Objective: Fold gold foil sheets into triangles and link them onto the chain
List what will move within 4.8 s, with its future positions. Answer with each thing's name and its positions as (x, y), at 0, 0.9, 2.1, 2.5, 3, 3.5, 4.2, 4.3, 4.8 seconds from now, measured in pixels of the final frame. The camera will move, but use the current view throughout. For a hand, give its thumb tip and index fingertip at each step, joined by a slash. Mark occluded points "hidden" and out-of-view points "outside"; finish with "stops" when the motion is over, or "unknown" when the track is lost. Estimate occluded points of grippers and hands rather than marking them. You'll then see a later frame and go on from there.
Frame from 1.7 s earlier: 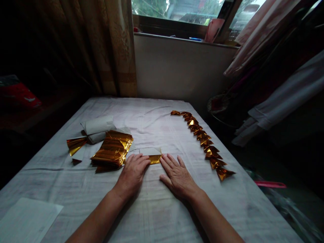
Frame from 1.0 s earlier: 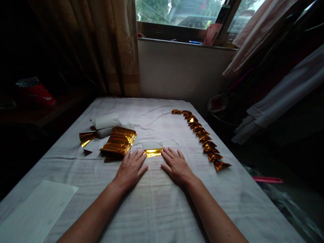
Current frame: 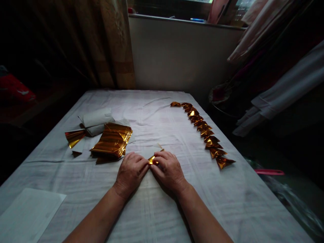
left hand: (149, 164)/(149, 164) (147, 161)/(147, 161) (148, 161)/(152, 160) (145, 162)/(151, 160) (152, 168)/(156, 161) (152, 166)/(151, 161) (151, 163)/(152, 162) (151, 164)/(153, 163) (154, 167)/(154, 165)
right hand: (152, 165)/(152, 164) (154, 161)/(152, 161) (157, 161)/(155, 161) (156, 162)/(155, 161) (172, 160)/(163, 153) (169, 162)/(161, 152) (160, 164)/(157, 163) (159, 166)/(157, 165) (161, 160)/(162, 160)

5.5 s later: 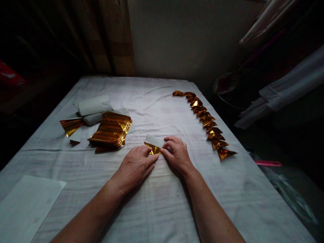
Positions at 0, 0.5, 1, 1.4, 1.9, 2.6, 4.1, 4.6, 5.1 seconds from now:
left hand: (155, 163)/(160, 157) (153, 163)/(158, 158) (146, 151)/(149, 145) (147, 152)/(149, 147) (148, 152)/(148, 151) (148, 151)/(147, 152) (148, 150)/(151, 148) (147, 151)/(153, 146) (157, 160)/(159, 147)
right hand: (162, 149)/(162, 150) (162, 149)/(163, 148) (159, 151)/(158, 151) (156, 157)/(157, 151) (158, 153)/(158, 152) (163, 148)/(163, 151) (165, 145)/(163, 146) (151, 158)/(152, 143) (156, 158)/(159, 143)

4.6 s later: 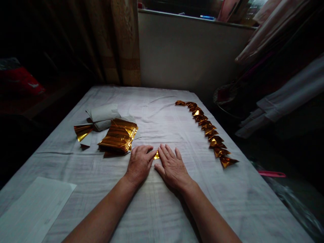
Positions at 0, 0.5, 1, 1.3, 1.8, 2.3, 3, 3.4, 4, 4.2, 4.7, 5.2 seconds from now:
left hand: (153, 156)/(158, 152) (162, 166)/(164, 153) (151, 170)/(155, 158) (153, 162)/(154, 159) (154, 159)/(156, 147) (154, 163)/(158, 162) (152, 163)/(155, 163) (151, 163)/(155, 158) (153, 165)/(155, 164) (153, 166)/(157, 165) (154, 167)/(157, 167) (154, 168)/(154, 169)
right hand: (156, 164)/(157, 149) (161, 164)/(163, 149) (161, 163)/(163, 149) (163, 161)/(165, 148) (168, 162)/(164, 156) (166, 167)/(159, 161) (164, 165)/(155, 156) (165, 165)/(158, 155) (160, 163)/(158, 162) (160, 162)/(158, 161) (161, 158)/(160, 160) (160, 158)/(160, 159)

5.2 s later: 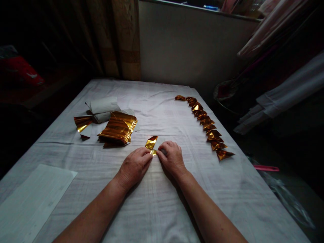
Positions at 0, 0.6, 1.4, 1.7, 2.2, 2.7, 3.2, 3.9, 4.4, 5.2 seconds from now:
left hand: (152, 159)/(152, 160) (151, 159)/(151, 162) (156, 164)/(156, 155) (154, 162)/(155, 154) (154, 161)/(154, 151) (157, 168)/(161, 153) (158, 168)/(161, 156) (150, 156)/(153, 147) (148, 152)/(150, 152) (151, 156)/(150, 152)
right hand: (158, 150)/(158, 151) (171, 147)/(166, 139) (173, 151)/(165, 146) (169, 149)/(163, 147) (165, 150)/(163, 149) (163, 148)/(163, 147) (166, 147)/(165, 146) (161, 155)/(158, 148) (162, 153)/(158, 148) (157, 155)/(157, 149)

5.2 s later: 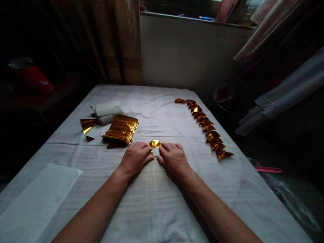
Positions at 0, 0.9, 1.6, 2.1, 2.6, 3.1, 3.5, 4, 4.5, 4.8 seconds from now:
left hand: (152, 156)/(151, 152) (150, 150)/(150, 151) (149, 148)/(149, 146) (150, 149)/(153, 147) (149, 149)/(152, 146) (158, 156)/(161, 146) (158, 158)/(163, 148) (150, 160)/(155, 148) (147, 160)/(151, 147) (149, 154)/(150, 150)
right hand: (158, 156)/(158, 150) (162, 152)/(159, 149) (164, 146)/(164, 148) (165, 146)/(161, 141) (156, 156)/(157, 143) (158, 156)/(160, 143) (158, 155)/(161, 142) unknown

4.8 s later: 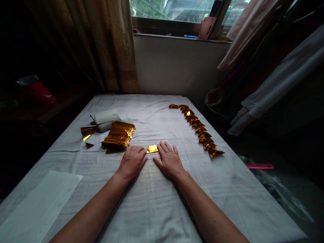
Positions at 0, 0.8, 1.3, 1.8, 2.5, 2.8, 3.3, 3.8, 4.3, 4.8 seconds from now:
gold foil sheet with white backing: (152, 148) (151, 139) (151, 136) stops
left hand: (146, 157)/(147, 153) (146, 138)/(146, 141) (145, 135)/(145, 137) stops
right hand: (154, 157)/(156, 145) (156, 139)/(154, 138) (156, 134)/(153, 132) (158, 133)/(155, 134) stops

